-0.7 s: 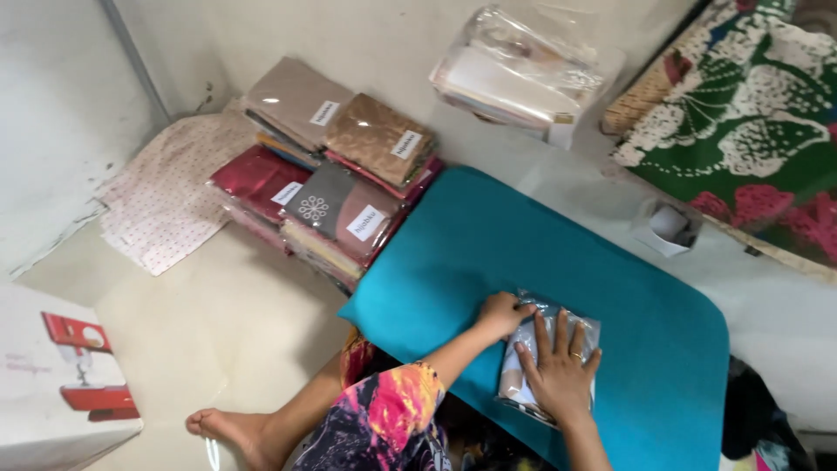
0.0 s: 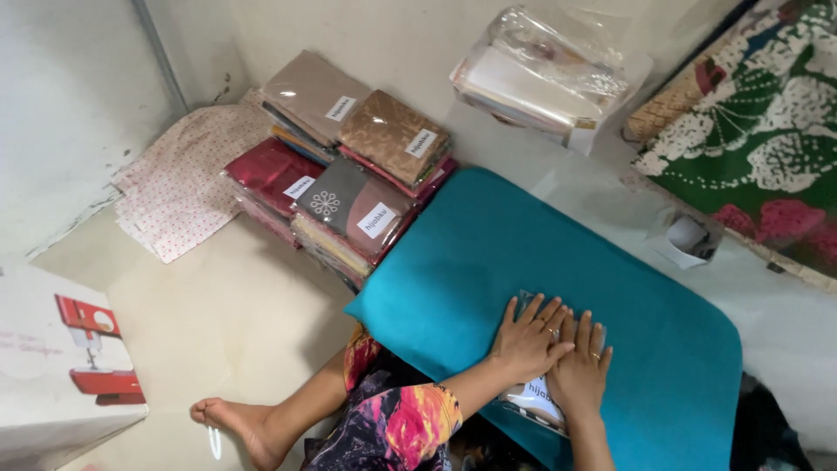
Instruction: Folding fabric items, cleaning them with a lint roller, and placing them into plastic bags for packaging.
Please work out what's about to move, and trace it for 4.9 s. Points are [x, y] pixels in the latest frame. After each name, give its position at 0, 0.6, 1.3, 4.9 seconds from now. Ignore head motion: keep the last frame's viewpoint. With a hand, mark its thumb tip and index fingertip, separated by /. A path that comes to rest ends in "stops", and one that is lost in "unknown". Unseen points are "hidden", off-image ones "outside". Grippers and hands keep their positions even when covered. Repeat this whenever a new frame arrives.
blue patterned hijab in clear plastic bag: [545, 366] [561, 374] [543, 375] [254, 250]
left hand: [572, 340]/[566, 304] [567, 331]/[555, 294] [547, 335]/[540, 323] unknown
right hand: [545, 339]/[570, 309] [552, 337]/[574, 311] [578, 337]/[597, 318] [632, 452]/[659, 431]

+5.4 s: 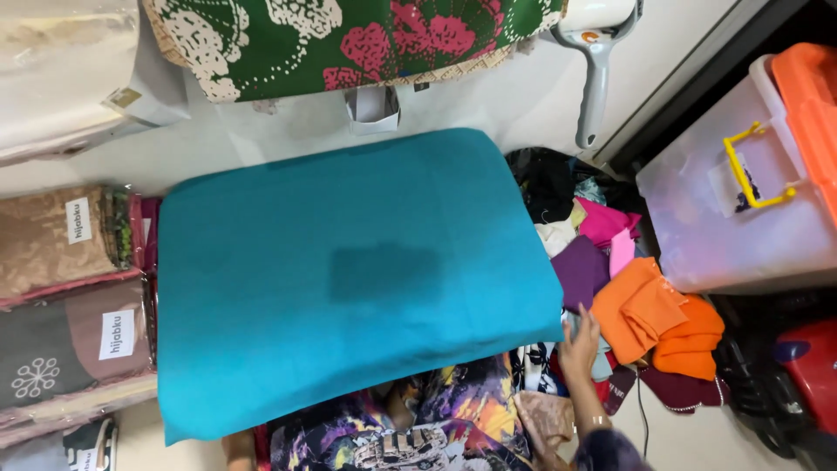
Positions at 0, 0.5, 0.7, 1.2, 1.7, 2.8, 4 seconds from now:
purple fabric piece: [581, 271] [607, 296] [643, 294] [285, 393] [300, 355] [288, 364] [202, 468]
right hand: [567, 320]/[580, 302] [665, 288]/[664, 275] [712, 231]/[700, 254] [434, 269]/[428, 289] [408, 309]/[404, 288] [327, 381]/[322, 374] [375, 318]/[378, 311]

